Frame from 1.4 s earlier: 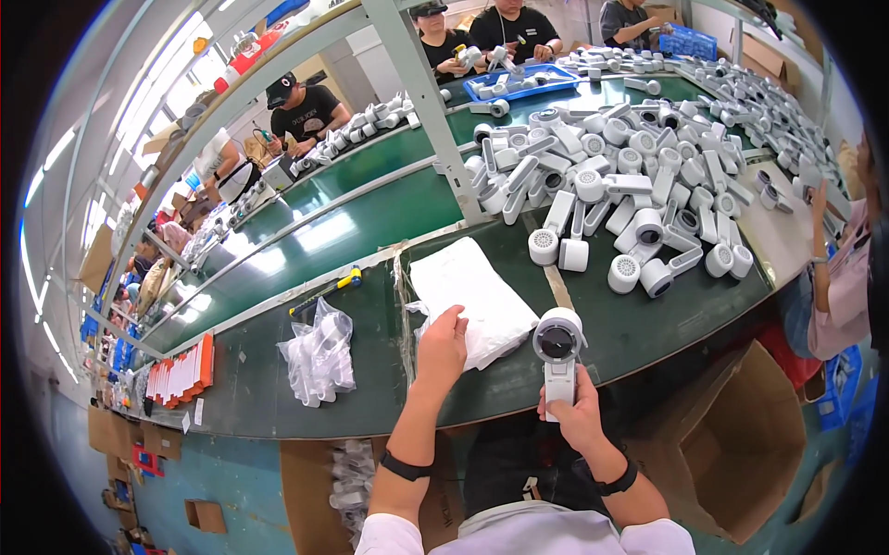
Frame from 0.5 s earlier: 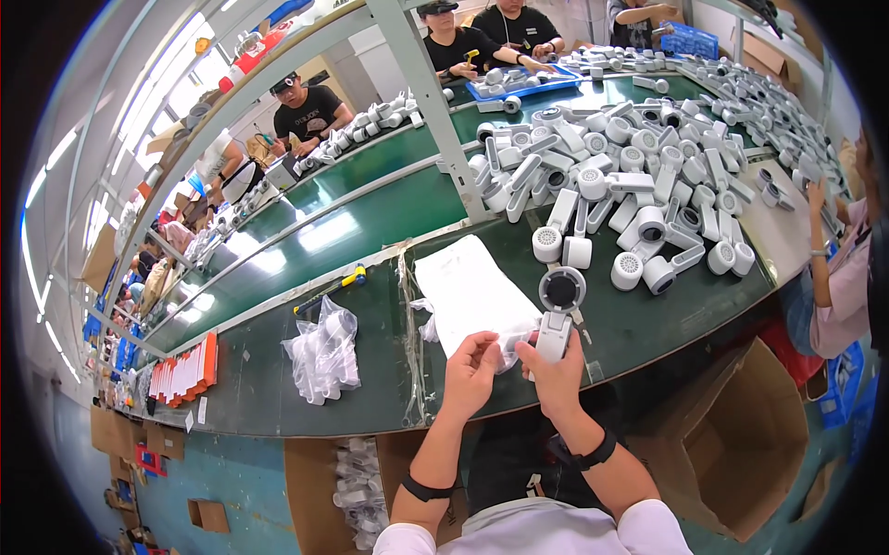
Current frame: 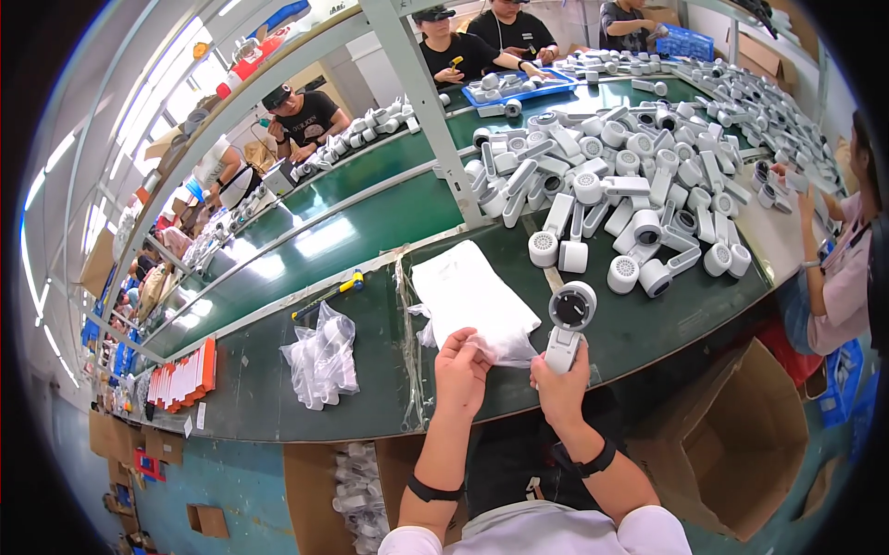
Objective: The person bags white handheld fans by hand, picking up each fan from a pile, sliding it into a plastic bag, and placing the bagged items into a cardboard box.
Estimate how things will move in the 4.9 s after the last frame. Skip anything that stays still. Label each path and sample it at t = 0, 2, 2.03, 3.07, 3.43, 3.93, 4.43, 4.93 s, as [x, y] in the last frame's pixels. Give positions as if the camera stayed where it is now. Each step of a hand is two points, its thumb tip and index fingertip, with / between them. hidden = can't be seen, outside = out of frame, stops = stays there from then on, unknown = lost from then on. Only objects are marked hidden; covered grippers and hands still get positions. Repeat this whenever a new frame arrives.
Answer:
white handheld fan: [568, 323] [491, 341] [488, 342] [290, 368] stops
clear plastic bag: [479, 308] [487, 346] [486, 347] [290, 371] stops
left hand: [474, 334]/[476, 328] [500, 380]/[492, 352] [502, 380]/[497, 353] [297, 386]/[284, 390] [358, 364]/[320, 354] [345, 381]/[321, 356] [346, 375]/[331, 364] [346, 379]/[332, 374]
right hand: [537, 358]/[556, 341] [499, 374]/[503, 349] [496, 377]/[503, 348] [497, 397]/[499, 393] stops

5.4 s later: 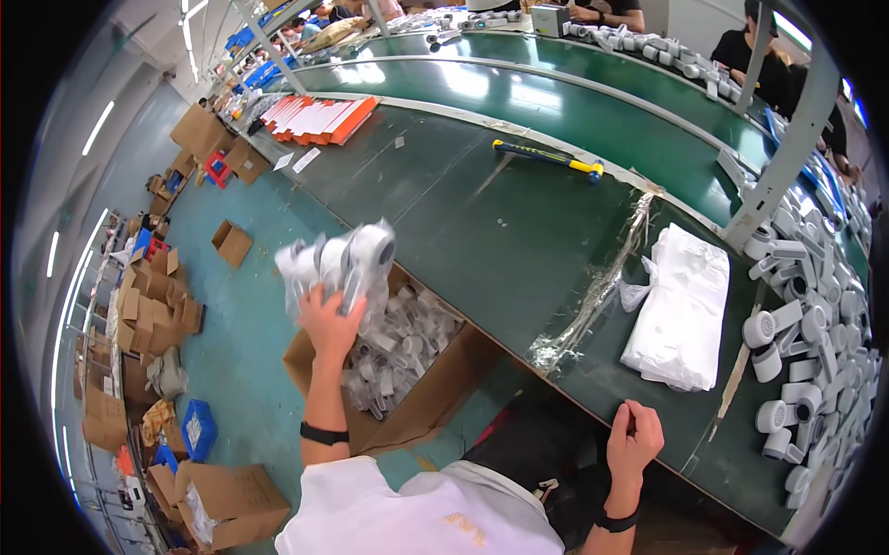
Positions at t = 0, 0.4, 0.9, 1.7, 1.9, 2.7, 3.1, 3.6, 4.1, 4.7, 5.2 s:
white handheld fan: [292, 275] [360, 341] [370, 338] hidden hidden hidden hidden hidden hidden hidden hidden
clear plastic bag: [292, 280] [358, 345] [370, 340] hidden hidden hidden hidden hidden hidden hidden hidden
bunch of bagged white fans: [338, 275] [389, 328] [407, 323] [389, 348] [389, 348] [389, 348] hidden hidden hidden hidden hidden
white handheld fan: [785, 447] [785, 447] [785, 447] [785, 447] [785, 447] [785, 447] [785, 447] [785, 447] [772, 441] [748, 464] [700, 435]
left hand: [363, 306]/[343, 295] [408, 351]/[395, 343] [432, 349]/[425, 339] [379, 413]/[380, 399] [377, 417]/[381, 404] [437, 356]/[449, 345] [412, 303]/[412, 295] [540, 312]/[542, 299] [562, 315]/[568, 299] [658, 361]/[657, 349] [661, 356]/[660, 346]
right hand: [626, 406]/[628, 404] [629, 405]/[630, 405] [630, 407]/[633, 407] [639, 404]/[642, 405] [641, 403]/[644, 405] [634, 402]/[636, 408] [619, 402]/[624, 405] [747, 431]/[755, 423] [772, 461]/[784, 437] [737, 469]/[748, 459] [682, 446]/[698, 433]

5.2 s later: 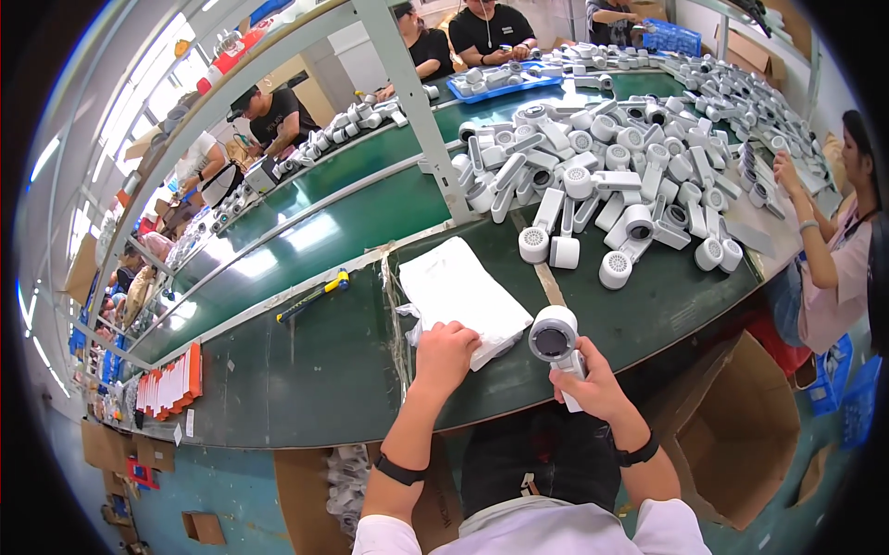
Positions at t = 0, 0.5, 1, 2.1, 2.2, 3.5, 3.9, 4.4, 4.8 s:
white handheld fan: [560, 352] [545, 366] [517, 380] [542, 304] [543, 304] [520, 356] [504, 343] [533, 317] [479, 332]
clear plastic bag: [464, 298] [465, 299] [465, 300] [466, 302] [465, 302] [470, 306] [495, 329] [529, 325] [481, 336]
left hand: [480, 342]/[474, 338] [469, 322]/[467, 313] [478, 322]/[474, 318] [460, 324]/[471, 330] [460, 324]/[470, 330] [502, 352]/[500, 347] [514, 363]/[511, 356] [521, 399]/[520, 390] [486, 363]/[495, 343]
right hand: [553, 374]/[559, 353] [541, 385]/[546, 366] [526, 402]/[525, 365] [517, 334]/[528, 324] [517, 335]/[527, 325] [527, 370]/[529, 336] [514, 360]/[532, 316] [529, 330]/[533, 313] [502, 342]/[500, 319]

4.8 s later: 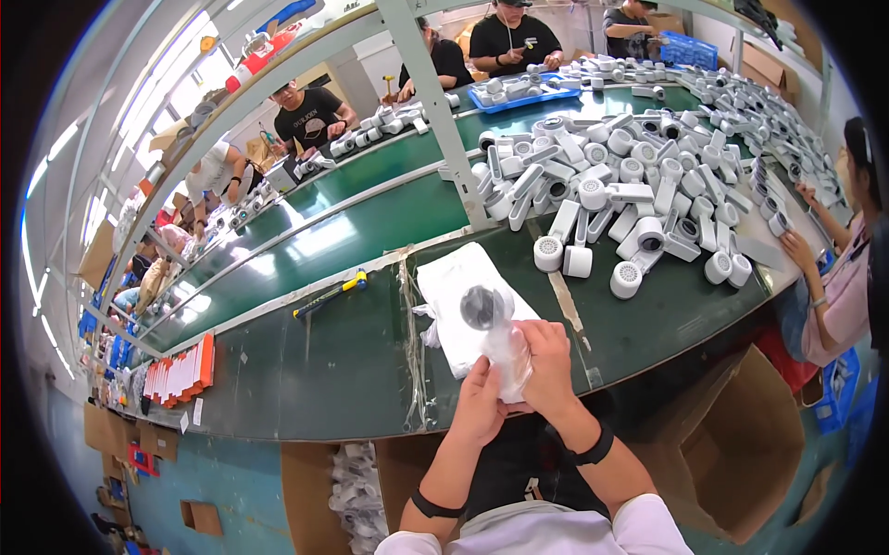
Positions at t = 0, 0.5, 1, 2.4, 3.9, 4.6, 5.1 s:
white handheld fan: [493, 333] [409, 323] [332, 354] [334, 353] [332, 366] [321, 367] [323, 363]
clear plastic bag: [495, 339] [405, 320] [334, 355] [335, 354] [331, 369] [321, 368] [322, 366]
left hand: [498, 364]/[507, 346] [413, 362]/[409, 350] [337, 376]/[320, 377] [332, 394]/[318, 386] [315, 405]/[302, 393] [318, 401]/[301, 390] [335, 388]/[309, 369]
right hand: [514, 345]/[514, 322] [493, 374]/[496, 365] [512, 383]/[514, 380] unknown

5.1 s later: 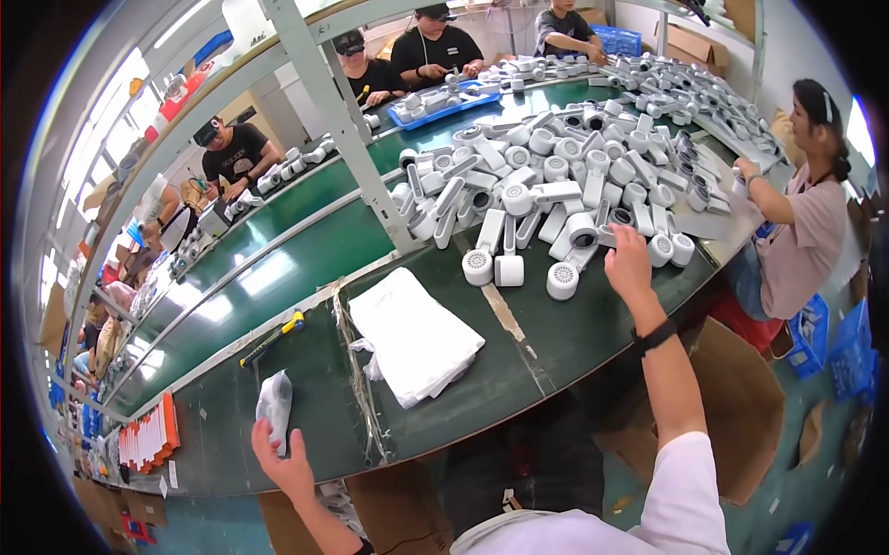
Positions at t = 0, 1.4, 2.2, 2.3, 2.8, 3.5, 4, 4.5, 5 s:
white handheld fan: [597, 233] [488, 387] [456, 388] [455, 387] [458, 389] [464, 355] [470, 338] [440, 347] [374, 357]
clear plastic bag: [415, 334] [414, 327] [413, 327] [412, 327] [412, 328] [450, 337] [471, 343] [445, 347] [382, 356]
left hand: [290, 436]/[261, 421] [425, 353]/[420, 345] [421, 355]/[422, 350] [422, 356]/[422, 351] [423, 361]/[422, 354] [466, 382]/[467, 377] [450, 388]/[439, 374] [448, 389]/[450, 369] [400, 387]/[399, 366]
right hand: [611, 252]/[611, 226] [501, 397]/[497, 378] [477, 397]/[472, 343] [476, 396]/[468, 343] [480, 391]/[464, 349] [470, 372]/[470, 344] [473, 351]/[469, 336] [461, 352]/[458, 334] [475, 380]/[472, 369]

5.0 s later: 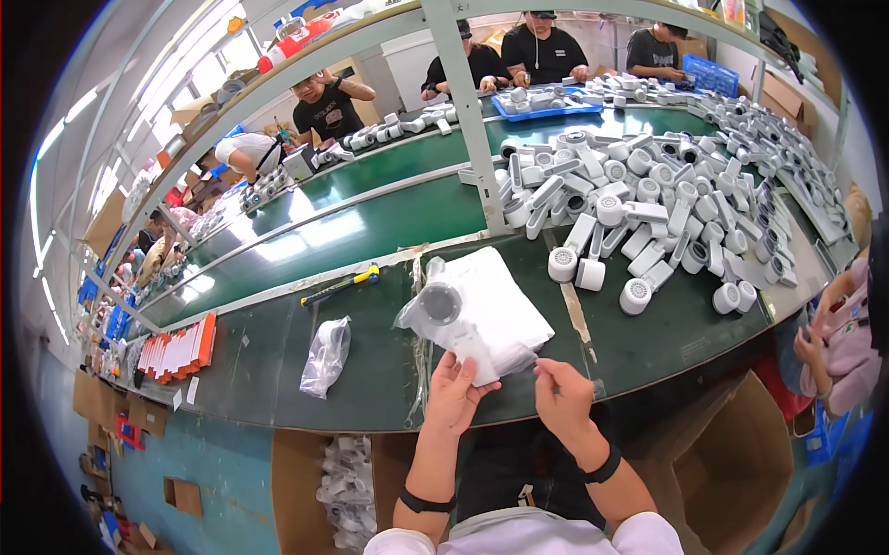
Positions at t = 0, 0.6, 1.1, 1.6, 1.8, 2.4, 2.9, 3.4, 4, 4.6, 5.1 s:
white handheld fan: [451, 323] [465, 313] [474, 318] [434, 341] [386, 367] [299, 355] [305, 351] [293, 350] [298, 357] stops
clear plastic bag: [454, 326] [465, 317] [468, 318] [424, 343] [381, 366] [299, 355] [304, 354] [290, 350] [293, 358] stops
white handheld fan: [646, 287] [646, 287] [646, 287] [646, 287] [646, 287] [646, 287] [646, 287] [646, 287] [644, 290] [615, 334] [558, 379]
left hand: [469, 357]/[470, 339] [467, 359]/[477, 347] [475, 366]/[469, 351] [449, 379]/[442, 358] [412, 389]/[412, 374] [304, 377]/[292, 371] [333, 373]/[319, 361] [330, 367]/[306, 354] [494, 359]/[488, 348] [489, 339]/[488, 335] [491, 340]/[487, 331]
right hand: [541, 368]/[541, 357] [515, 362]/[511, 353] [479, 370]/[487, 341] [465, 389]/[458, 376] [445, 404]/[443, 394] [491, 396]/[495, 392] [492, 398]/[495, 394] [515, 398]/[515, 390] [658, 297]/[644, 274] [618, 339]/[610, 330] [558, 395]/[553, 377]

